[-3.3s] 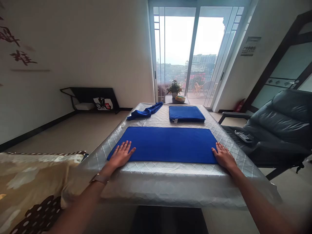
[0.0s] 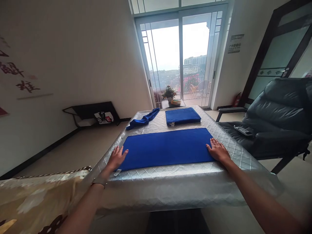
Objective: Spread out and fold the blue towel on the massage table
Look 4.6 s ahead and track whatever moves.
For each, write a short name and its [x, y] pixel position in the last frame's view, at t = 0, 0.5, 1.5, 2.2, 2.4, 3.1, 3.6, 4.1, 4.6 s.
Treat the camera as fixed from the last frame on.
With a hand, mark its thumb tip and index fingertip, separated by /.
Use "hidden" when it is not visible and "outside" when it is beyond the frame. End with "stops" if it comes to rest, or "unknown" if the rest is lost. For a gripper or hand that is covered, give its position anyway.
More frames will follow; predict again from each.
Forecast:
left hand: [127, 149]/[124, 146] [173, 149]/[168, 143] [126, 154]/[120, 150] [126, 154]/[120, 150] [126, 154]/[120, 150] [126, 153]/[120, 150] [159, 143]/[156, 139] [141, 146]/[135, 142] [129, 148]/[123, 145]
right hand: [207, 145]/[211, 139] [208, 145]/[211, 140] [208, 145]/[211, 139] [162, 145]/[166, 140] [170, 144]/[173, 138] [205, 139]/[209, 135] stops

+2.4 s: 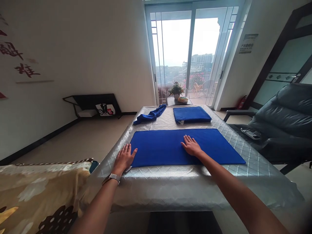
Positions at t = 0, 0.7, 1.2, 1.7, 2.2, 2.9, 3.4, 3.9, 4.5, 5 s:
left hand: [136, 150]/[129, 145] [135, 149]/[129, 145] [171, 141]/[166, 136] [151, 142]/[144, 138] [138, 143]/[131, 140] [137, 144]/[131, 140] [137, 144]/[130, 140] [142, 136]/[134, 135] [170, 134]/[167, 129] [143, 134]/[139, 130]
right hand: [181, 142]/[184, 137] [217, 140]/[220, 136] [217, 140]/[220, 136] [217, 140]/[220, 136] [218, 140]/[221, 136] [172, 135]/[175, 131] [210, 132]/[213, 129] [211, 132]/[214, 129] unknown

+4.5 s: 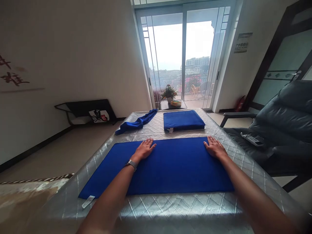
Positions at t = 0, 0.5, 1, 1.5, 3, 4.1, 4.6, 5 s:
blue towel: [164, 164] [161, 166] [158, 166] [157, 164] [161, 165] stops
left hand: [155, 145]/[153, 140] [123, 146]/[120, 142] [124, 146]/[120, 142] [124, 147]/[121, 142] [122, 146]/[119, 141] [127, 150]/[123, 144] [120, 150]/[114, 146] [119, 150]/[114, 146]

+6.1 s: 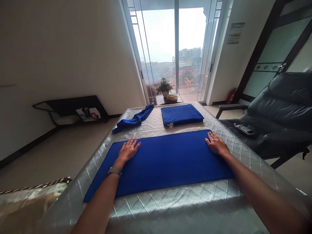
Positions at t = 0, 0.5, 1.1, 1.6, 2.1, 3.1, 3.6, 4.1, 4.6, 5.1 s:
left hand: [140, 144]/[136, 138] [122, 146]/[117, 142] [153, 145]/[149, 139] [143, 156]/[137, 147] [120, 161]/[112, 154] [119, 161]/[112, 154] [146, 160]/[143, 148] [146, 167]/[141, 156] [117, 169]/[109, 161] [117, 170]/[109, 161]
right hand: [206, 138]/[208, 133] [206, 139]/[208, 133] [206, 138]/[207, 133] [206, 138]/[208, 133] [207, 138]/[208, 132] [211, 148]/[215, 141] [214, 148]/[218, 141] [214, 148]/[218, 141] [215, 148]/[218, 141] [163, 157]/[166, 146]

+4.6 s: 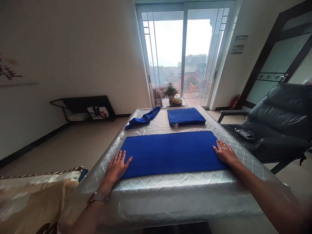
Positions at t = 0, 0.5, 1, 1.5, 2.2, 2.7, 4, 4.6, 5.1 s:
left hand: [131, 158]/[124, 151] [131, 158]/[124, 151] [130, 158]/[124, 151] [135, 153]/[125, 147] [151, 146]/[145, 141] [133, 147]/[127, 143] [132, 148]/[126, 143] [172, 138]/[169, 134] [146, 140]/[142, 135]
right hand: [214, 146]/[218, 141] [170, 150]/[172, 142] [200, 145]/[203, 139] [210, 144]/[213, 139] [210, 145]/[213, 139] [211, 144]/[214, 139] [205, 135]/[207, 131] stops

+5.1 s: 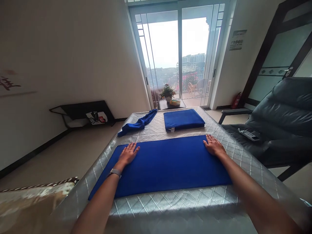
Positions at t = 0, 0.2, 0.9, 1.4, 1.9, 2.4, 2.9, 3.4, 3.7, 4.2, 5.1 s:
left hand: [138, 148]/[135, 142] [128, 149]/[125, 144] [130, 149]/[126, 144] [129, 149]/[126, 144] [129, 149]/[126, 144] [144, 143]/[145, 141] [160, 146]/[158, 141] [128, 148]/[125, 143] [128, 148]/[126, 143] [128, 149]/[125, 143] [125, 148]/[123, 142]
right hand: [204, 140]/[206, 135] [204, 140]/[206, 135] [202, 139]/[203, 134] [163, 146]/[166, 140] [204, 140]/[207, 135] [203, 140]/[206, 135] [203, 140]/[206, 135] [203, 140]/[206, 135] [203, 140]/[206, 135] [159, 147]/[161, 141] [203, 140]/[206, 135]

